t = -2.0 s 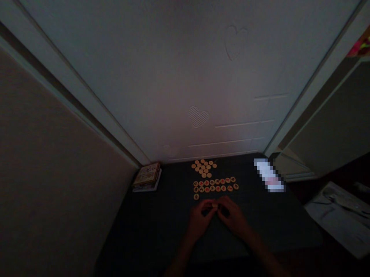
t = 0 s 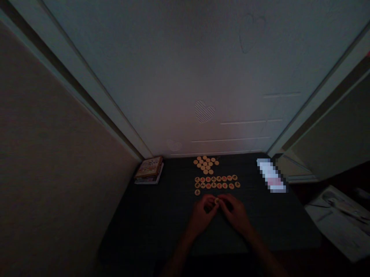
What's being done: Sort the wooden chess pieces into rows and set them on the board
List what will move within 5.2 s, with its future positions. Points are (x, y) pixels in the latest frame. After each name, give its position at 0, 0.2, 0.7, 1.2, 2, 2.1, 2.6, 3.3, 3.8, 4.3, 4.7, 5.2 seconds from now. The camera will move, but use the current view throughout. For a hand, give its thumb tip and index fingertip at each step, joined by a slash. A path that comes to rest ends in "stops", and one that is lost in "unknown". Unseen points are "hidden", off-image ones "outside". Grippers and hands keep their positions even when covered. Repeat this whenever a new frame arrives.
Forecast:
round wooden chess piece: (217, 201) (217, 201) (217, 202) (218, 203) (239, 190) stops
round wooden chess piece: (195, 162) (195, 162) (195, 162) (195, 162) (195, 162) (195, 162) (195, 162) (196, 161) (185, 177) (220, 205) stops
left hand: (218, 205)/(217, 201) (219, 205)/(217, 202) (219, 207)/(218, 201) (219, 208)/(219, 202) (216, 206)/(219, 203) (216, 206)/(219, 203) (217, 205)/(220, 203) (197, 163)/(198, 160) (187, 181)/(187, 177) (219, 210)/(223, 206) (218, 212)/(220, 209) (218, 210)/(219, 207)
right hand: (220, 202)/(217, 198) (220, 202)/(218, 200) (220, 201)/(219, 201) (218, 203)/(218, 202) (240, 191)/(239, 190) (242, 191)/(240, 189) (239, 195)/(237, 191) (243, 191)/(242, 189) (247, 192)/(246, 189) (224, 209)/(219, 205) stops

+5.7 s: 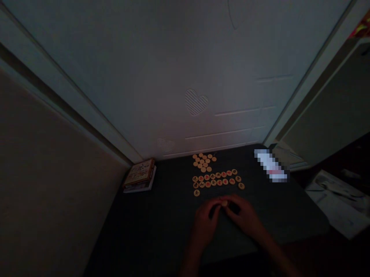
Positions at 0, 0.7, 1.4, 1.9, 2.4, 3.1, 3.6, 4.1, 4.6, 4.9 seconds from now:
round wooden chess piece: (224, 202) (223, 199) (221, 205) (215, 199) (205, 192) stops
round wooden chess piece: (195, 164) (195, 164) (195, 164) (195, 164) (195, 164) (195, 164) (196, 164) (180, 187) (190, 207) (215, 214)
left hand: (220, 208)/(224, 203) (221, 209)/(221, 200) (221, 209)/(222, 207) (213, 207)/(215, 203) (197, 210)/(200, 207) (196, 209)/(199, 206) (195, 167)/(200, 164) (181, 190)/(182, 186) (190, 212)/(192, 205) (217, 219)/(220, 212)
right hand: (225, 208)/(220, 201) (226, 199)/(225, 208) (223, 203)/(222, 213) (217, 199)/(215, 196) (207, 193)/(206, 193) (212, 207)/(205, 195) (224, 213)/(219, 206) (224, 212)/(218, 208) (223, 213)/(218, 209) (222, 220)/(218, 216)

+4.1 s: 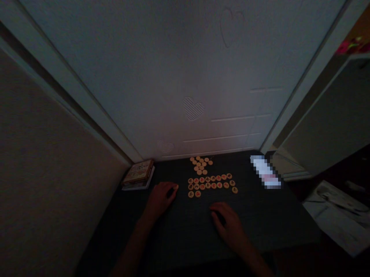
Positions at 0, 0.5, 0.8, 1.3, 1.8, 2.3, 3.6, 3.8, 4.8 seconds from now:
round wooden chess piece: (176, 187) (183, 207) (206, 215) (205, 215) (212, 212) (214, 212) (213, 205) (208, 197) (205, 193)
left hand: (176, 190)/(178, 186) (183, 212)/(185, 206) (208, 220)/(211, 213) (205, 213)/(209, 206) (208, 216)/(212, 209) (215, 219)/(214, 210) (199, 214)/(202, 210) stops
right hand: (215, 214)/(210, 210) (215, 214)/(210, 211) (213, 221)/(209, 217) (210, 223)/(207, 215) (214, 216)/(210, 214) (217, 212)/(213, 208) (214, 205)/(212, 203) (210, 198)/(208, 197) (210, 207)/(203, 194)

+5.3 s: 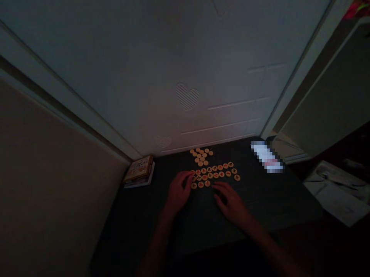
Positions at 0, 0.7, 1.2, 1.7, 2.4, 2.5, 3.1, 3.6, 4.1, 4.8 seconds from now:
round wooden chess piece: (192, 151) (178, 176) (211, 193) (214, 194) (216, 195) (217, 195) (217, 195) (216, 197) (215, 193) (214, 184)
left hand: (191, 178)/(194, 173) (179, 178)/(180, 175) (211, 197)/(213, 191) (215, 196)/(216, 192) (217, 201)/(217, 191) (218, 201)/(218, 193) (217, 198)/(217, 196) (215, 196)/(215, 196) (213, 196)/(216, 195) (212, 197)/(216, 193)
right hand: (217, 196)/(211, 187) (218, 196)/(212, 192) (218, 196)/(213, 191) (217, 200)/(213, 193) (219, 195)/(217, 202) (219, 194)/(217, 203) (219, 194)/(218, 202) (219, 195)/(217, 195) (217, 197)/(216, 192) (216, 184)/(216, 185)

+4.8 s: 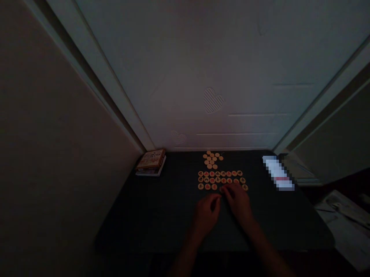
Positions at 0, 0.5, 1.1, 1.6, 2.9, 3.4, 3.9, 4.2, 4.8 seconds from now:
round wooden chess piece: (205, 156) (205, 156) (205, 156) (205, 156) (203, 156) (191, 164) (223, 199) stops
left hand: (219, 201)/(223, 198) (220, 201)/(224, 199) (220, 202)/(224, 199) (220, 197)/(223, 196) (199, 160)/(206, 156) (193, 166)/(194, 161) (222, 204)/(228, 202) (224, 205)/(228, 199) (223, 207)/(225, 198)
right hand: (224, 189)/(223, 190) (226, 199)/(221, 189) (226, 199)/(221, 190) (227, 198)/(223, 188) (229, 196)/(224, 192) (229, 196)/(225, 193) (231, 196)/(227, 191) (230, 198)/(225, 194) (226, 207)/(221, 207)

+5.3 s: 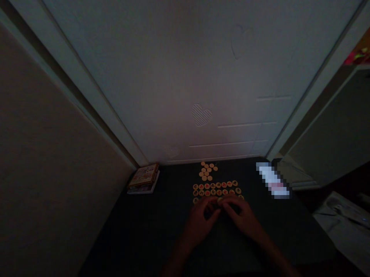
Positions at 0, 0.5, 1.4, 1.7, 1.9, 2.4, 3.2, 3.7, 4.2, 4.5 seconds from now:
round wooden chess piece: (220, 201) (206, 150) (207, 153) (207, 151) (206, 153) (203, 154) (225, 201) (222, 199) stops
left hand: (219, 211)/(219, 200) (209, 156)/(211, 147) (206, 158)/(207, 150) (206, 155)/(208, 154) (205, 153)/(208, 156) (207, 154)/(208, 159) (203, 161)/(203, 163) (203, 166)/(203, 167) stops
right hand: (224, 204)/(219, 205) (212, 152)/(207, 153) (210, 156)/(204, 151) (209, 154)/(205, 151) (208, 157)/(204, 150) (208, 160)/(202, 153) (227, 206)/(223, 198) (225, 208)/(222, 197) (225, 208)/(221, 203) (226, 209)/(221, 201)

